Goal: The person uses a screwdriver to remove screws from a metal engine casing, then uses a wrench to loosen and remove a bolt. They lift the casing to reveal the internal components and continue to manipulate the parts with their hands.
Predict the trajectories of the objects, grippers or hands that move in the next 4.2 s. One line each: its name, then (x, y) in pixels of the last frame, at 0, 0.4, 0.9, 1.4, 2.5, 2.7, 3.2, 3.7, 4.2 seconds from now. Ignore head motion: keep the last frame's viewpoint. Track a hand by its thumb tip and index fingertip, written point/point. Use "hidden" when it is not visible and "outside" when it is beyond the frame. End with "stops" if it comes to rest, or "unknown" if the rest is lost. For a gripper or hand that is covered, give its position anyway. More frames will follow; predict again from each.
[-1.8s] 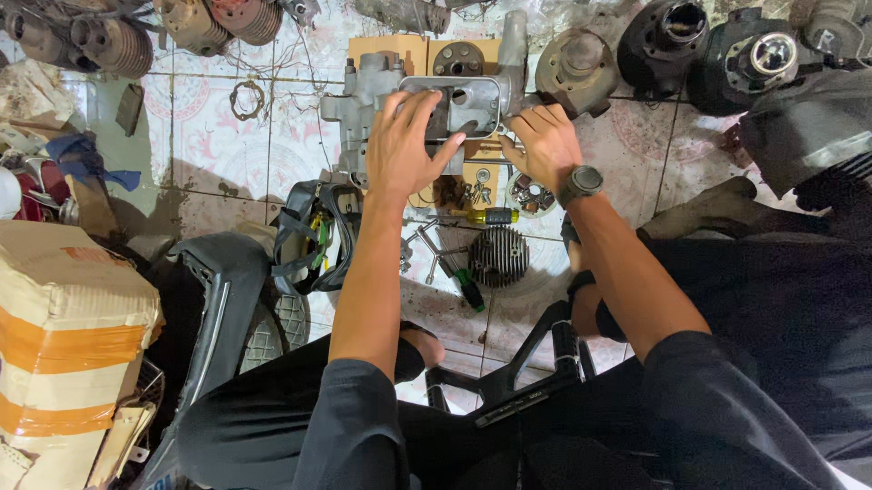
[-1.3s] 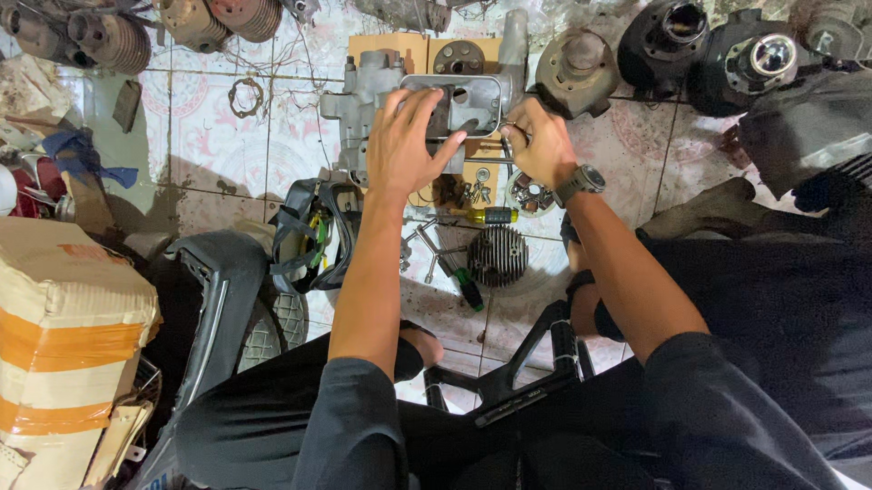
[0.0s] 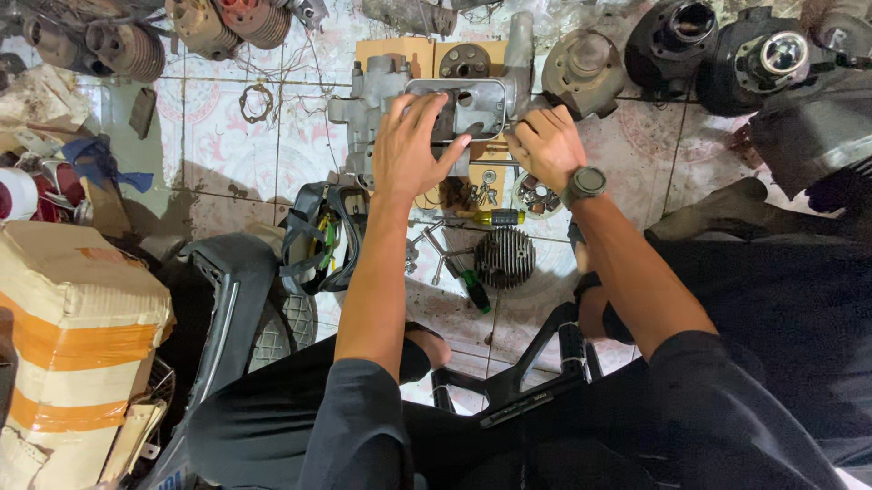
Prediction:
right hand: (514, 131)/(524, 142) (508, 133)/(514, 135) (512, 130)/(511, 128) (513, 133)/(518, 138) (507, 135)/(511, 130) (512, 132)/(509, 131) (510, 141)/(514, 128) (512, 131)/(519, 136) (510, 132)/(516, 134)

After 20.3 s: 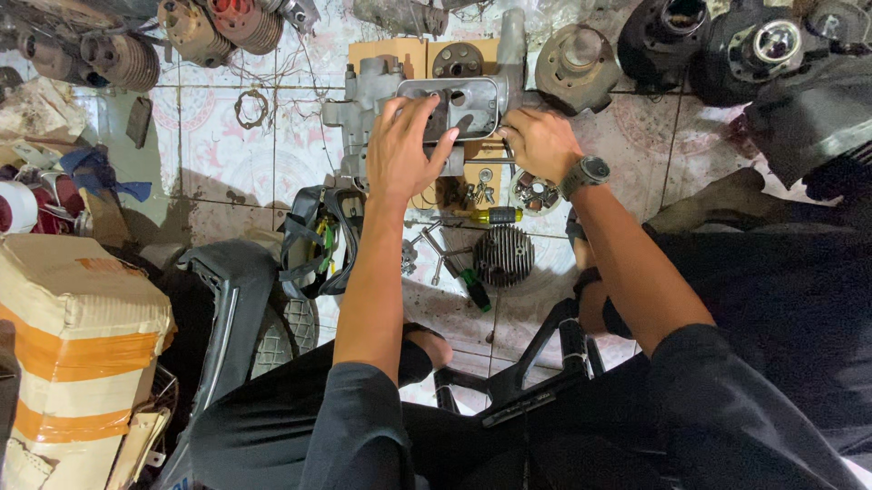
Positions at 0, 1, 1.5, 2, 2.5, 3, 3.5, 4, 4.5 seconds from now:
right hand: (504, 130)/(512, 133) (501, 128)/(516, 139) (502, 131)/(513, 123) (499, 133)/(513, 129) (496, 133)/(506, 128) (500, 132)/(505, 130) (521, 133)/(522, 131) (503, 144)/(498, 145) (496, 145)/(496, 134)

